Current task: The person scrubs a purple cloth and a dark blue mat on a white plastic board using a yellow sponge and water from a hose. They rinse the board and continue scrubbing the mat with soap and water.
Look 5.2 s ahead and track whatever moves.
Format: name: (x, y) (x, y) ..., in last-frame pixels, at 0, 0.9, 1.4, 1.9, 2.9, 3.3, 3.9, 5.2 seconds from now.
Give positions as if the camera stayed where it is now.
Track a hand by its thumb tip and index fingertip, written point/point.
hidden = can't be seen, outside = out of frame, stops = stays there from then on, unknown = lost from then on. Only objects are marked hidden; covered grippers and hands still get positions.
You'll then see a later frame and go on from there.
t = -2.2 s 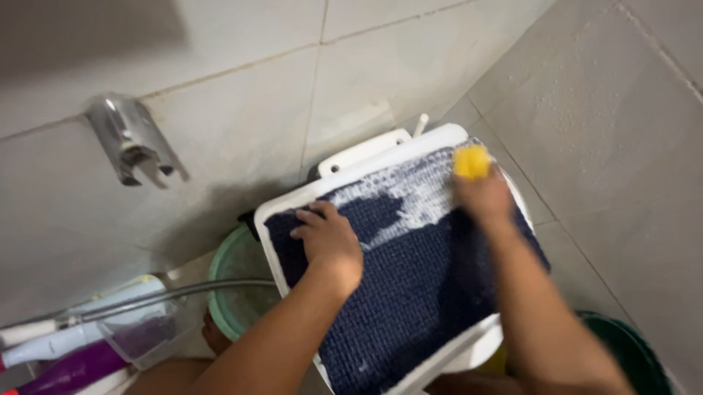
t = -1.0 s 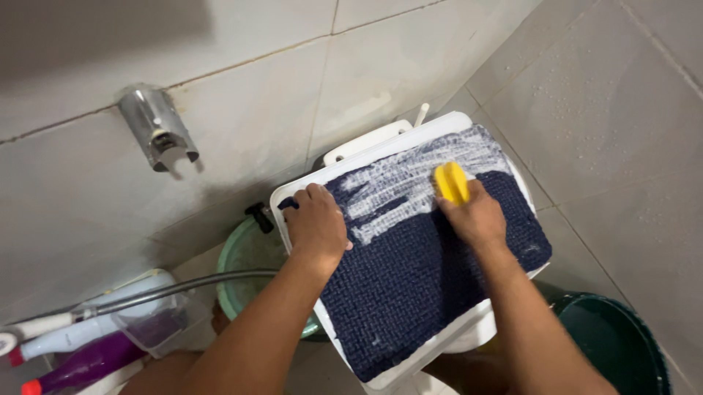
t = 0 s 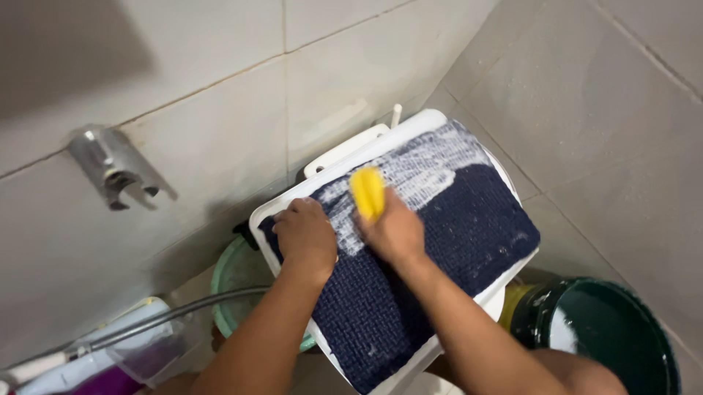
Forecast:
yellow scrub brush: (368, 194) (363, 179) (444, 141) (458, 166) (451, 183) (480, 173) (467, 185) (497, 184)
left hand: (323, 219)/(302, 202) (323, 222)/(300, 211) (323, 230)/(298, 213) (326, 240)/(299, 210) (324, 226)/(301, 209) (327, 230)/(310, 195) (323, 222)/(305, 194) (375, 275)/(383, 222)
right hand: (370, 210)/(396, 193) (369, 195)/(391, 166) (433, 160)/(460, 142) (435, 186)/(467, 166) (433, 203)/(459, 186) (460, 189)/(488, 170) (468, 196)/(492, 180) (476, 203)/(498, 188)

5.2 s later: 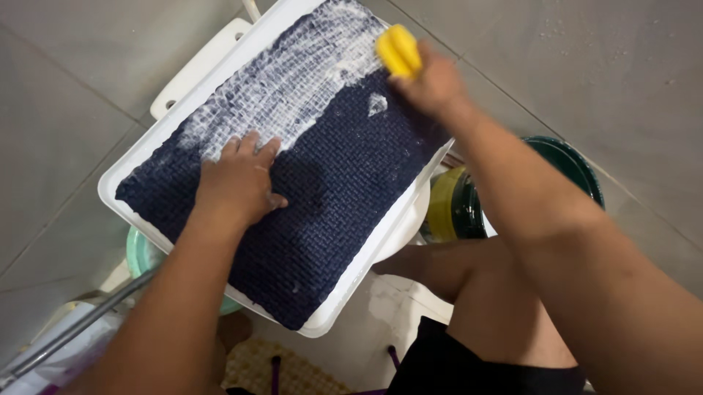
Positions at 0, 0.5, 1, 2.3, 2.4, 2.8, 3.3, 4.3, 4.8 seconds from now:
yellow scrub brush: (400, 54) (388, 63) (380, 98) (346, 143) (349, 139) (354, 140) (303, 155) (352, 128) (378, 69)
left hand: (282, 204)/(273, 141) (250, 166)/(265, 146) (245, 162)/(261, 137) (240, 158)/(259, 125) (241, 156)/(260, 124) (241, 156)/(258, 123) (256, 142)/(257, 121) (278, 200)/(257, 127) (279, 199)/(259, 131)
right hand: (382, 86)/(404, 59) (380, 91)/(400, 60) (359, 130)/(386, 102) (328, 185)/(352, 151) (332, 176)/(356, 144) (336, 181)/(358, 149) (290, 186)/(323, 151) (353, 152)/(376, 114) (355, 104)/(384, 74)

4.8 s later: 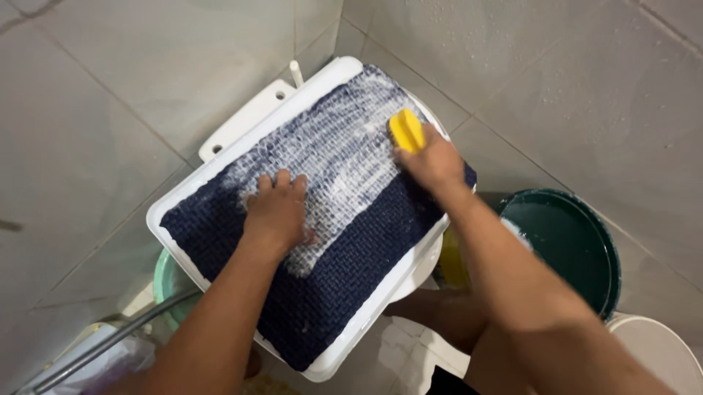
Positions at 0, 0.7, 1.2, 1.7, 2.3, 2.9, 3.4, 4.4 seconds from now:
yellow scrub brush: (408, 133) (383, 184) (430, 136) (389, 149) (399, 97) (423, 132) (414, 167) (434, 181)
right hand: (386, 161)/(412, 137) (393, 189)/(414, 154) (414, 162)/(436, 136) (393, 160)/(413, 134) (394, 122)/(416, 100) (418, 148)/(438, 124) (417, 180)/(440, 146) (430, 197)/(457, 171)

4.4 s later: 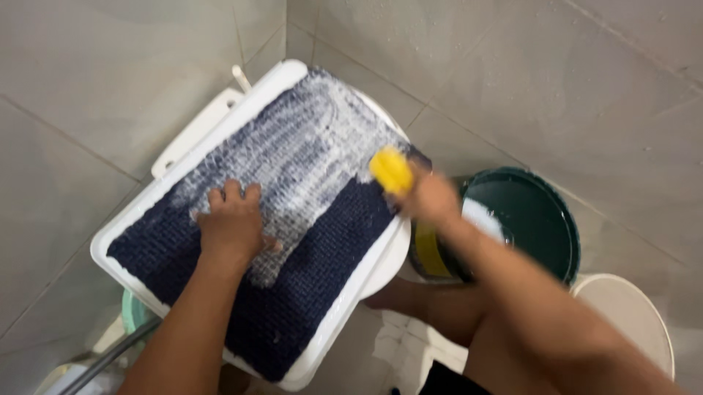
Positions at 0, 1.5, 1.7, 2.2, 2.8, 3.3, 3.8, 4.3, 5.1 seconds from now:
yellow scrub brush: (392, 173) (417, 178) (432, 158) (421, 166) (387, 227) (346, 260) (331, 250) (370, 212) (358, 249)
right hand: (390, 190)/(414, 161) (403, 187)/(433, 180) (415, 171)/(440, 170) (401, 185)/(433, 176) (378, 233)/(408, 221) (344, 272)/(372, 242) (337, 270)/(363, 239) (374, 240)/(391, 223) (371, 270)/(387, 247)

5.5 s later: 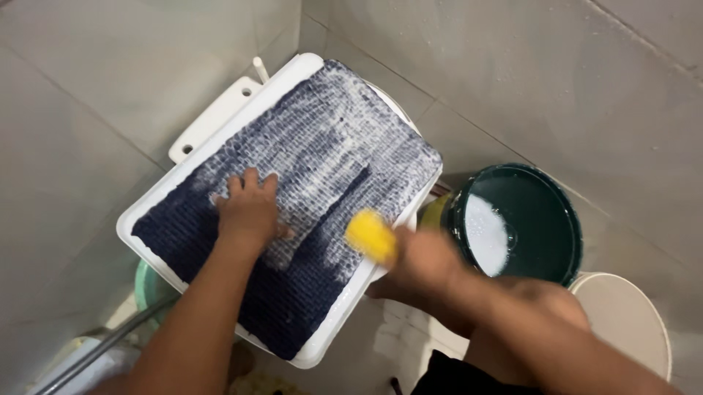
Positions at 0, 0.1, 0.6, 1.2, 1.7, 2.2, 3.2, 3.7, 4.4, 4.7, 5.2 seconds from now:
yellow scrub brush: (372, 237) (399, 203) (377, 184) (320, 266) (390, 214) (394, 198) (331, 292) (371, 245) (362, 254) (360, 257) (355, 225)
right hand: (384, 282)/(404, 248) (390, 247)/(411, 215) (362, 213)/(388, 191) (324, 282)/(345, 238) (387, 244)/(408, 211) (375, 230)/(404, 202) (343, 310)/(358, 264) (364, 290)/(381, 250) (357, 297)/(372, 260) (359, 292)/(381, 253) (344, 260)/(366, 232)

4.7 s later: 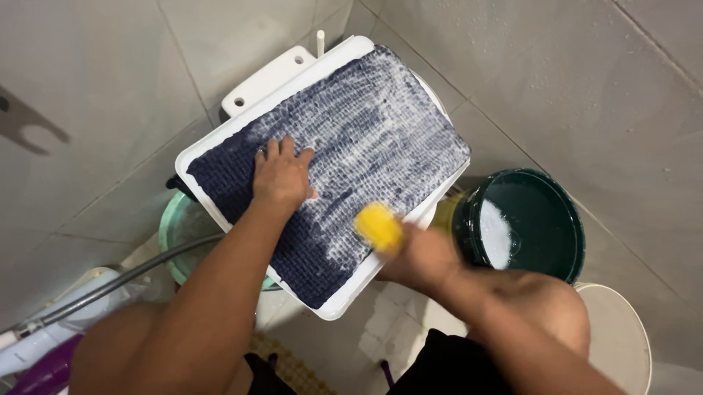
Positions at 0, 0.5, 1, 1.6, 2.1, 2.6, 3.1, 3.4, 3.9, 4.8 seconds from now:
yellow scrub brush: (379, 228) (379, 198) (346, 231) (383, 227) (423, 184) (440, 148) (356, 138) (292, 163) (174, 191) (187, 167)
dark blue woven mat: (330, 171) (330, 171) (330, 171) (330, 171) (330, 171) (330, 171) (330, 171) (330, 171) (330, 171) (331, 147)
white plastic board: (324, 173) (324, 173) (324, 173) (324, 173) (324, 173) (324, 173) (324, 173) (324, 173) (324, 167) (323, 158)
left hand: (317, 196)/(309, 151) (316, 193)/(307, 151) (317, 194)/(307, 152) (317, 193)/(308, 150) (315, 195)/(306, 151) (314, 194)/(307, 149) (325, 143)/(318, 139) (291, 146)/(290, 138) (199, 160)/(193, 168) (200, 138)/(191, 142)
right hand: (375, 259)/(398, 228) (364, 228)/(387, 207) (353, 249)/(375, 216) (391, 248)/(407, 219) (403, 213)/(428, 190) (430, 169)/(454, 154) (346, 164)/(367, 130) (315, 183)/(309, 151) (442, 140)/(456, 144) (433, 141)/(450, 142)

